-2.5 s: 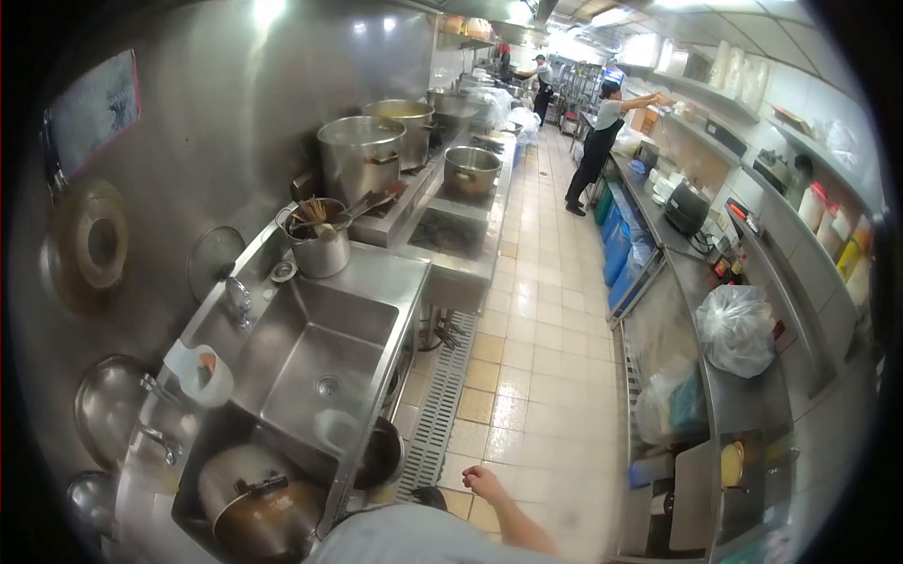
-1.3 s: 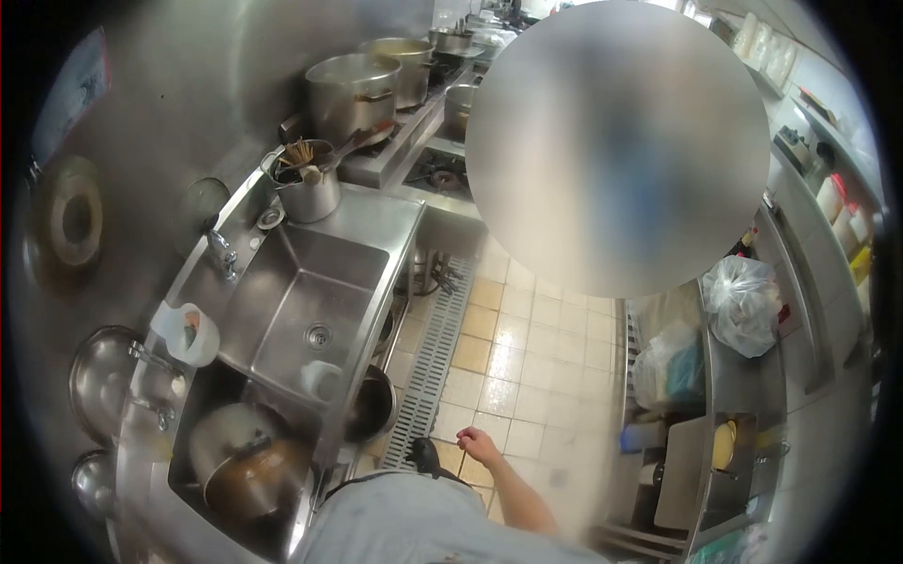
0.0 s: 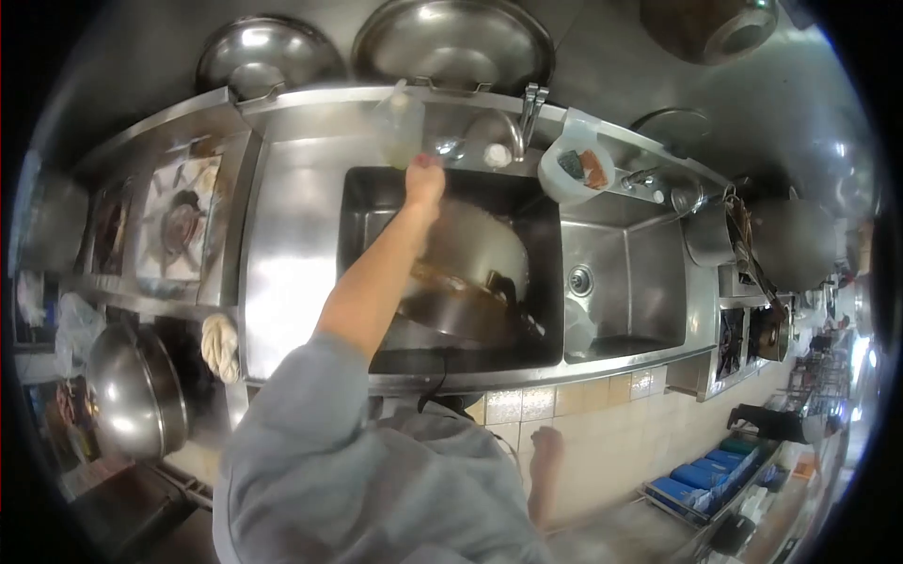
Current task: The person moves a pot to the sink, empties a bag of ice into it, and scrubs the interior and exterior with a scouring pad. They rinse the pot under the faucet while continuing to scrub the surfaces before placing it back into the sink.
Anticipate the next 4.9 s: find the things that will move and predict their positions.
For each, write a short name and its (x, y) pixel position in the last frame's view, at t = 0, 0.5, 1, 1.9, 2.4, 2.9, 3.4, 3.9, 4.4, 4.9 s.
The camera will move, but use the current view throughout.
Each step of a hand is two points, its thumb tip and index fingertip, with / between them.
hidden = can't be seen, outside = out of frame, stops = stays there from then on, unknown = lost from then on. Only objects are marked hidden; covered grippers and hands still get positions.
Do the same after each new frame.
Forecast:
large steel pot with black handles: (463, 275) (463, 275) (463, 275) (463, 275) (465, 253) (440, 258) (455, 267) (459, 287) (467, 265) (463, 257)
left hand: (439, 158)/(432, 156) (452, 138)/(442, 143) (444, 131)/(453, 150) (515, 225)/(509, 222) (453, 218)/(481, 208) (423, 196)/(439, 178) (507, 233)/(516, 223) (533, 190)/(536, 192) (520, 273)/(530, 267) (465, 212)/(481, 198)
right hand: (543, 436)/(542, 432) (553, 388)/(552, 381) (532, 255)/(531, 250) (521, 244)/(523, 238) (518, 260)/(534, 246) (470, 193)/(477, 182) (513, 234)/(519, 226) (506, 340)/(508, 334) (514, 294)/(519, 291) (505, 247)/(518, 223)

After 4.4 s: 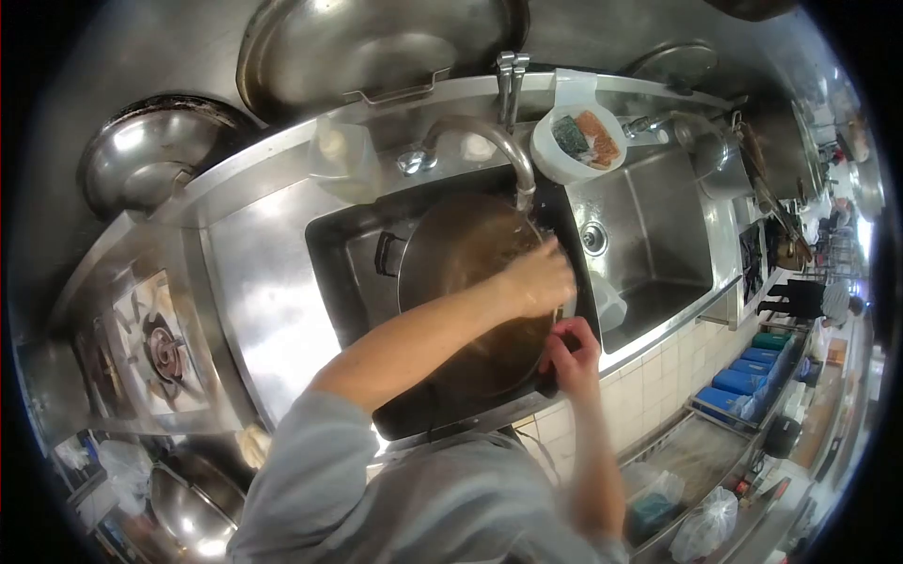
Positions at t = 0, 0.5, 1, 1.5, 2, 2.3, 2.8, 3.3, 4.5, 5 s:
large steel pot with black handles: (477, 282) (473, 277) (462, 285) (459, 291) (445, 288) (444, 306) (457, 285) (448, 301) (480, 303) (459, 304)
left hand: (546, 298)/(555, 286) (464, 251)/(479, 226) (494, 250)/(471, 218) (516, 221)/(509, 204) (420, 338)/(414, 304) (416, 412)/(405, 373) (377, 350)/(362, 317) (398, 396)/(378, 379) (531, 269)/(517, 231) (492, 272)/(481, 227)
right hand: (550, 338)/(554, 332) (529, 295)/(538, 257) (488, 213)/(486, 188) (537, 198)/(527, 181) (497, 192)/(486, 186) (487, 190)/(474, 189) (517, 221)/(505, 221) (522, 266)/(518, 266) (560, 330)/(546, 325) (512, 277)/(507, 283)

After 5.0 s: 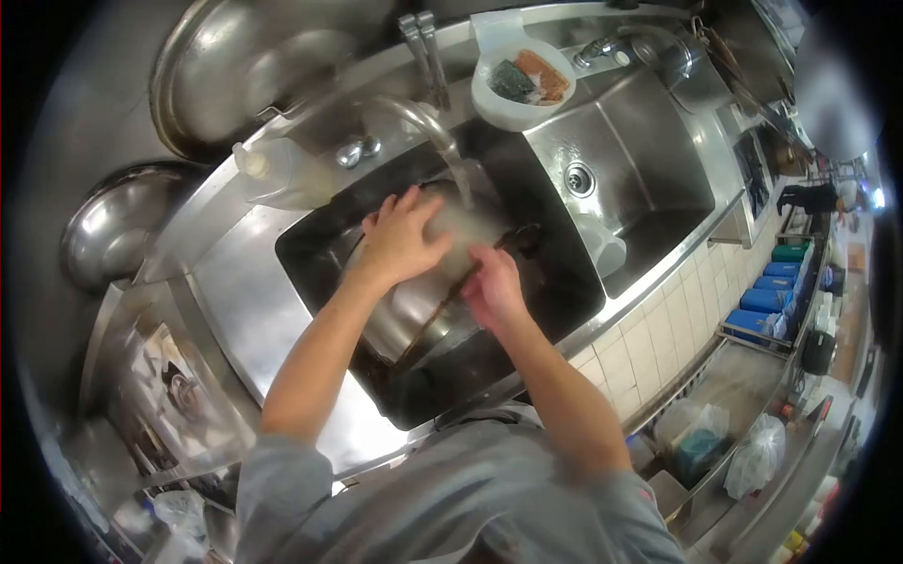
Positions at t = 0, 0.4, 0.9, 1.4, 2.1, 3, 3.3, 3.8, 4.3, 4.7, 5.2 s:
large steel pot with black handles: (430, 282) (397, 268) (408, 263) (408, 261) (414, 264) (420, 252) (427, 251) (464, 262) (466, 263) (397, 261) (411, 274)
left hand: (454, 242)/(434, 199) (478, 213)/(471, 190) (513, 195)/(494, 174) (480, 221)/(469, 215) (462, 211)/(461, 208) (345, 288)/(367, 281) (357, 287)/(350, 270) (389, 258)/(384, 245) (514, 189)/(506, 191) (426, 204)/(437, 188) (394, 240)/(383, 205)
right hand: (475, 243)/(472, 250) (407, 315)/(408, 324) (414, 349)/(430, 357) (525, 195)/(491, 194) (452, 169)/(438, 177) (480, 212)/(482, 209) (529, 231)/(526, 229) (621, 277)/(615, 285) (617, 251)/(602, 254) (459, 181)/(442, 182) (415, 180)/(426, 224)

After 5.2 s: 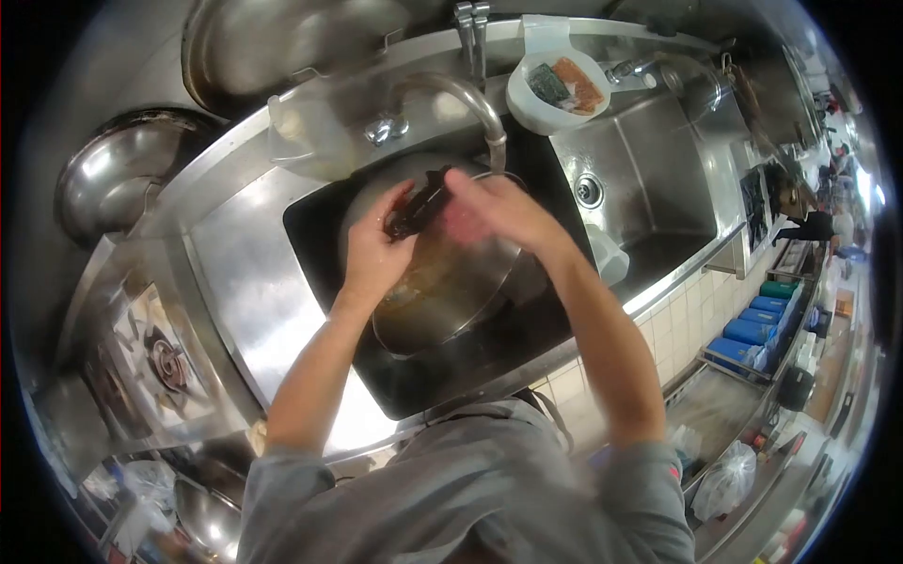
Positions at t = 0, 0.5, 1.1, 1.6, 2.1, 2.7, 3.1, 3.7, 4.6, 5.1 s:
large steel pot with black handles: (435, 261) (445, 248) (450, 247) (475, 255) (493, 281) (503, 353) (591, 366) (583, 341) (470, 304) (433, 283)
left hand: (420, 223)/(413, 186) (438, 218)/(466, 186) (477, 232)/(483, 223) (376, 242)/(362, 246) (325, 222)/(327, 230) (283, 255)/(292, 274) (426, 269)/(412, 267) (516, 257)/(501, 258) (321, 236)/(308, 230) (323, 257)/(309, 240)
right hand: (455, 166)/(454, 212) (469, 167)/(474, 164) (548, 253)/(554, 249) (580, 280)/(579, 281) (624, 297)/(620, 302) (660, 325)/(646, 317) (749, 434)/(751, 367) outside/(579, 474) (623, 336)/(624, 310) (554, 304)/(554, 285)

